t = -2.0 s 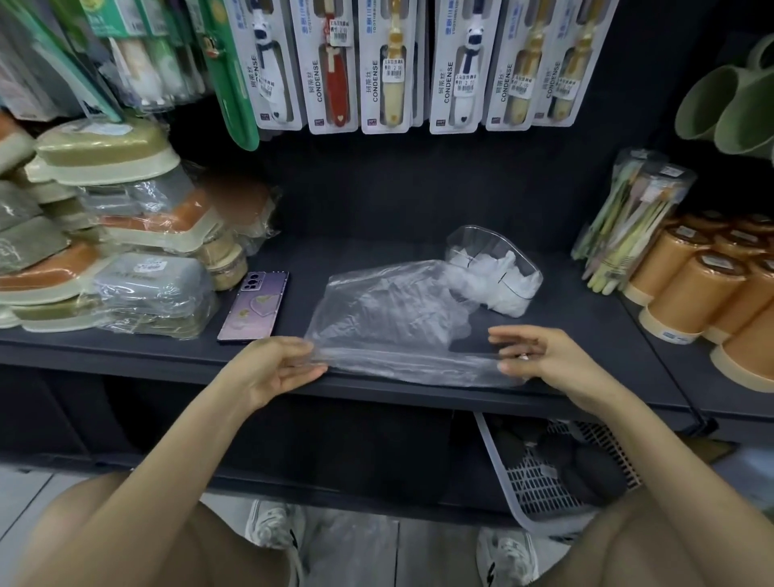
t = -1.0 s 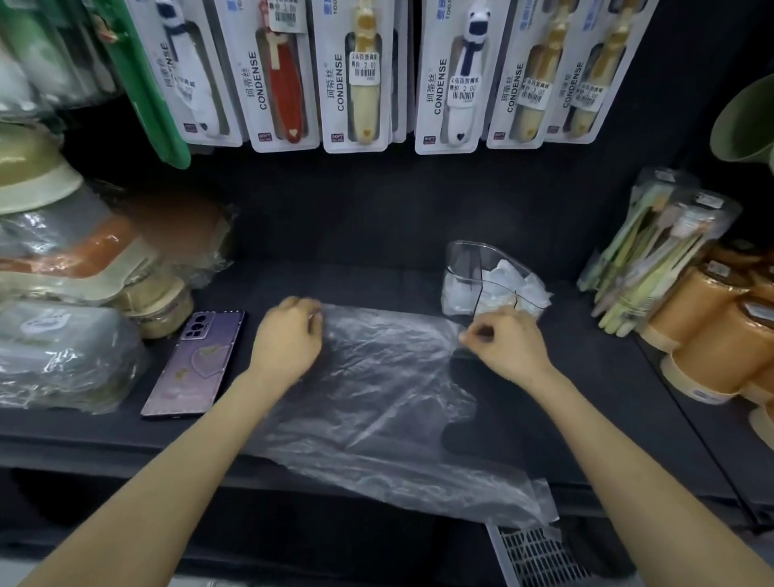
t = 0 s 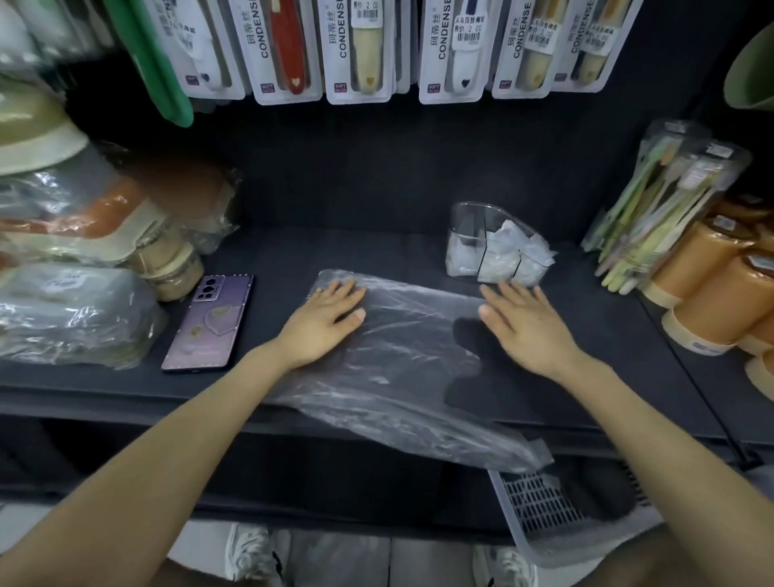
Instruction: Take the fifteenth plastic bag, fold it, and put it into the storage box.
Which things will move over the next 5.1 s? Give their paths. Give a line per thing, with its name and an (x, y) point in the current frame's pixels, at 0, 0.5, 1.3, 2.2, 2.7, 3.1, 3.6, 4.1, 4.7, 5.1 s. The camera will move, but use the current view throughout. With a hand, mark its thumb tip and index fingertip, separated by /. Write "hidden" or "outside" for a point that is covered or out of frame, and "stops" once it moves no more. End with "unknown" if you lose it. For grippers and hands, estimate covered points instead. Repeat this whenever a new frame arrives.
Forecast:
clear plastic bag: (393, 369) (388, 365) (424, 345) (415, 351) (387, 350) (385, 351) (423, 335) (402, 351) (400, 364) (392, 348)
left hand: (360, 310)/(361, 283) (303, 402)/(313, 385) (345, 409)/(355, 377) (373, 390)/(371, 336) (362, 306)/(358, 280) (369, 295)/(357, 269) (363, 353)/(361, 307) (351, 332)/(351, 304) (308, 338)/(337, 368) (312, 331)/(311, 342)
right hand: (481, 308)/(481, 285) (468, 410)/(467, 407) (568, 380)/(568, 372) (454, 430)/(442, 378) (407, 319)/(421, 282) (395, 298)/(409, 271) (374, 351)/(382, 316) (416, 450)/(423, 398) (427, 344)/(434, 358) (399, 315)/(420, 327)

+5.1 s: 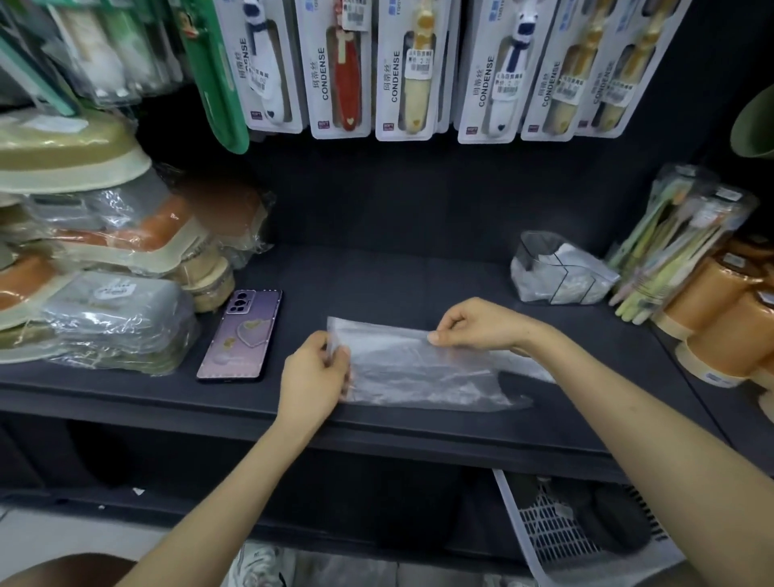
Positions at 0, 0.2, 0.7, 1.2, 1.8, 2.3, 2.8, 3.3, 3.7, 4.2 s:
clear plastic bag: (417, 367) (419, 369) (427, 364) (425, 359) (442, 368) (438, 364) (444, 369) (437, 369) (419, 364) (414, 365)
left hand: (341, 347)/(339, 358) (347, 348)/(344, 342) (376, 359)/(374, 346) (383, 360)/(378, 322) (382, 356)/(381, 316) (391, 362)/(394, 319) (391, 393)/(387, 378) (365, 384)/(367, 382) (348, 343)/(353, 351) (335, 322)/(316, 318)
right hand: (424, 335)/(444, 348) (429, 338)/(445, 352) (438, 330)/(443, 341) (441, 303)/(440, 291) (524, 371)/(533, 337) (459, 373)/(463, 337) (465, 395)/(464, 406) (474, 390)/(478, 387) (474, 359)/(482, 378) (467, 361)/(482, 373)

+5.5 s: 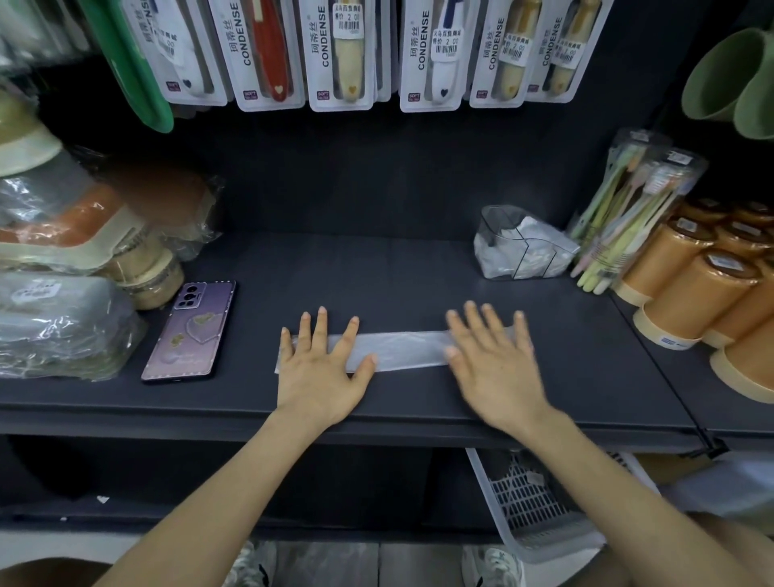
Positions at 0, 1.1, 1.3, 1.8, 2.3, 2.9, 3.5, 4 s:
clear plastic bag: (405, 350) (397, 351) (387, 346) (372, 316) (374, 331) (387, 353) (411, 373) (402, 373)
left hand: (372, 351)/(355, 311) (446, 418)/(434, 373) (438, 384)/(433, 364) (388, 323)/(381, 355) (373, 318)/(380, 317) (352, 312)/(332, 296) (395, 358)/(398, 326) (398, 369)/(395, 325)
right hand: (446, 341)/(451, 317) (478, 384)/(482, 391) (463, 347)/(462, 364) (401, 336)/(399, 340) (407, 359)/(413, 361) (428, 373)/(413, 338) (445, 377)/(421, 338) (398, 385)/(406, 351)

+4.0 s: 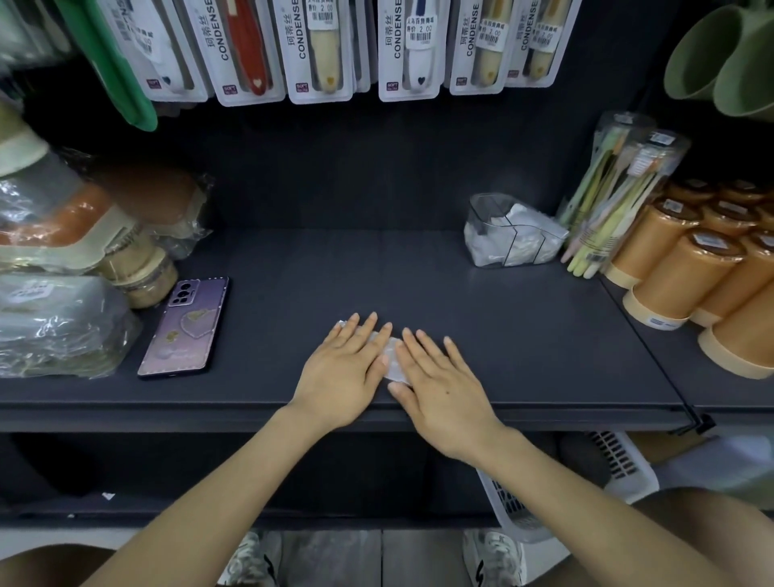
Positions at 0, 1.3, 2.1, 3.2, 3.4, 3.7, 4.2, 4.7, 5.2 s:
clear plastic bag: (393, 361) (403, 364) (397, 357) (394, 332) (397, 363) (399, 355) (469, 312) (532, 263) (502, 247)
clear divided storage box: (512, 231) (512, 231) (512, 231) (512, 231) (512, 231) (512, 231) (512, 231) (510, 231) (499, 255)
left hand: (388, 356)/(386, 314) (362, 347)/(369, 313) (390, 332)/(399, 311) (389, 333)/(393, 329) (368, 325)/(392, 323) (399, 353)/(401, 338) (462, 301)/(460, 292) (498, 248)/(453, 199) (489, 288)/(472, 222)
right hand: (388, 372)/(398, 340) (443, 402)/(439, 347) (449, 334)/(456, 340) (405, 330)/(399, 318) (410, 331)/(406, 328) (421, 330)/(407, 305) (475, 314)/(475, 310) (537, 259)/(548, 254) (505, 242)/(518, 239)

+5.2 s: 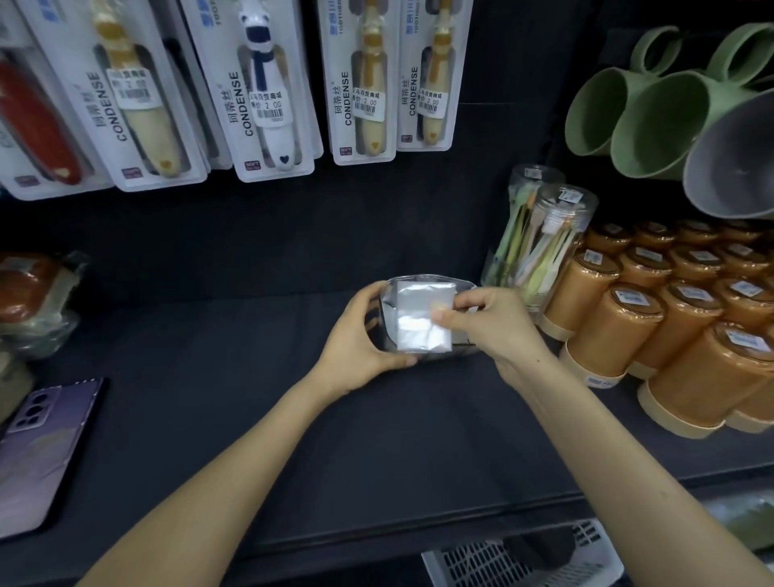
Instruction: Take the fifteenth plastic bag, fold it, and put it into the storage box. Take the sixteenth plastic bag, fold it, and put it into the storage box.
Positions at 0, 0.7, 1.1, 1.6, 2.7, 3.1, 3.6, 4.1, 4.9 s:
clear plastic bag: (423, 317) (390, 357) (381, 366) (375, 351) hidden hidden hidden hidden hidden
clear plastic bag: outside outside outside outside outside outside outside outside (263, 556)
clear divided storage box: (429, 316) (404, 355) (418, 359) (411, 343) (417, 321) stops
left hand: (416, 362)/(392, 288) (398, 412)/(374, 323) (402, 417)/(375, 327) (382, 377)/(359, 303) (147, 564)/(162, 513) (150, 562)/(166, 511) outside (247, 549)/(250, 576) (199, 397)/(198, 387)
right hand: (425, 313)/(436, 311) (395, 377)/(407, 345) (370, 373)/(387, 361) (435, 394)/(439, 384) outside outside outside (354, 521)/(346, 565) (352, 463)/(360, 470)

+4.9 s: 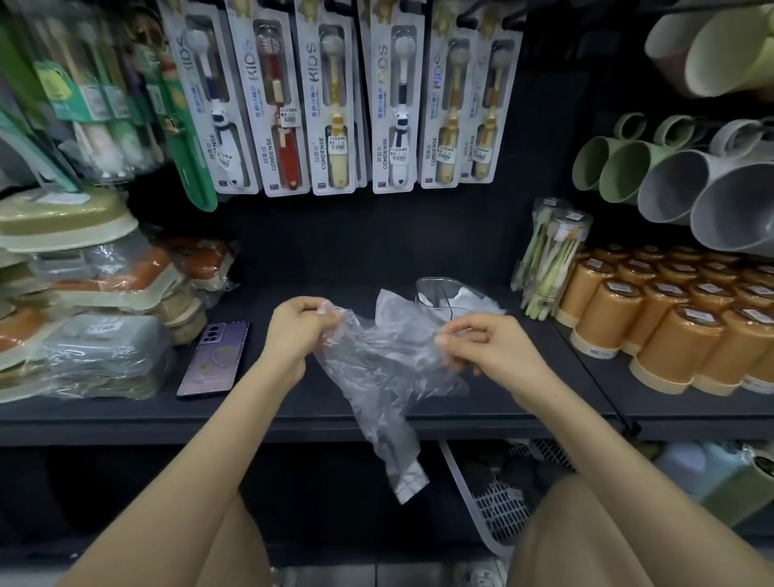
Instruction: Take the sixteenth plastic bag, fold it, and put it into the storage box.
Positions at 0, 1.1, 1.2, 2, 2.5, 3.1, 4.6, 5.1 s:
clear plastic bag: (387, 375) (339, 381) (336, 386) (326, 367) (339, 365) (356, 352) (351, 359) (350, 382)
left hand: (339, 312)/(337, 308) (326, 282)/(319, 267) (380, 292)/(376, 280) (300, 270)/(298, 279) (291, 286)/(288, 291) (301, 377)/(302, 380) (323, 352)/(315, 331) (331, 332)/(320, 315)
right hand: (435, 335)/(438, 342) (400, 288)/(400, 293) (386, 278)/(384, 282) (382, 341)/(386, 341) (435, 314)/(436, 317) (413, 393)/(415, 374) (365, 402)/(364, 368) (325, 333)/(339, 308)

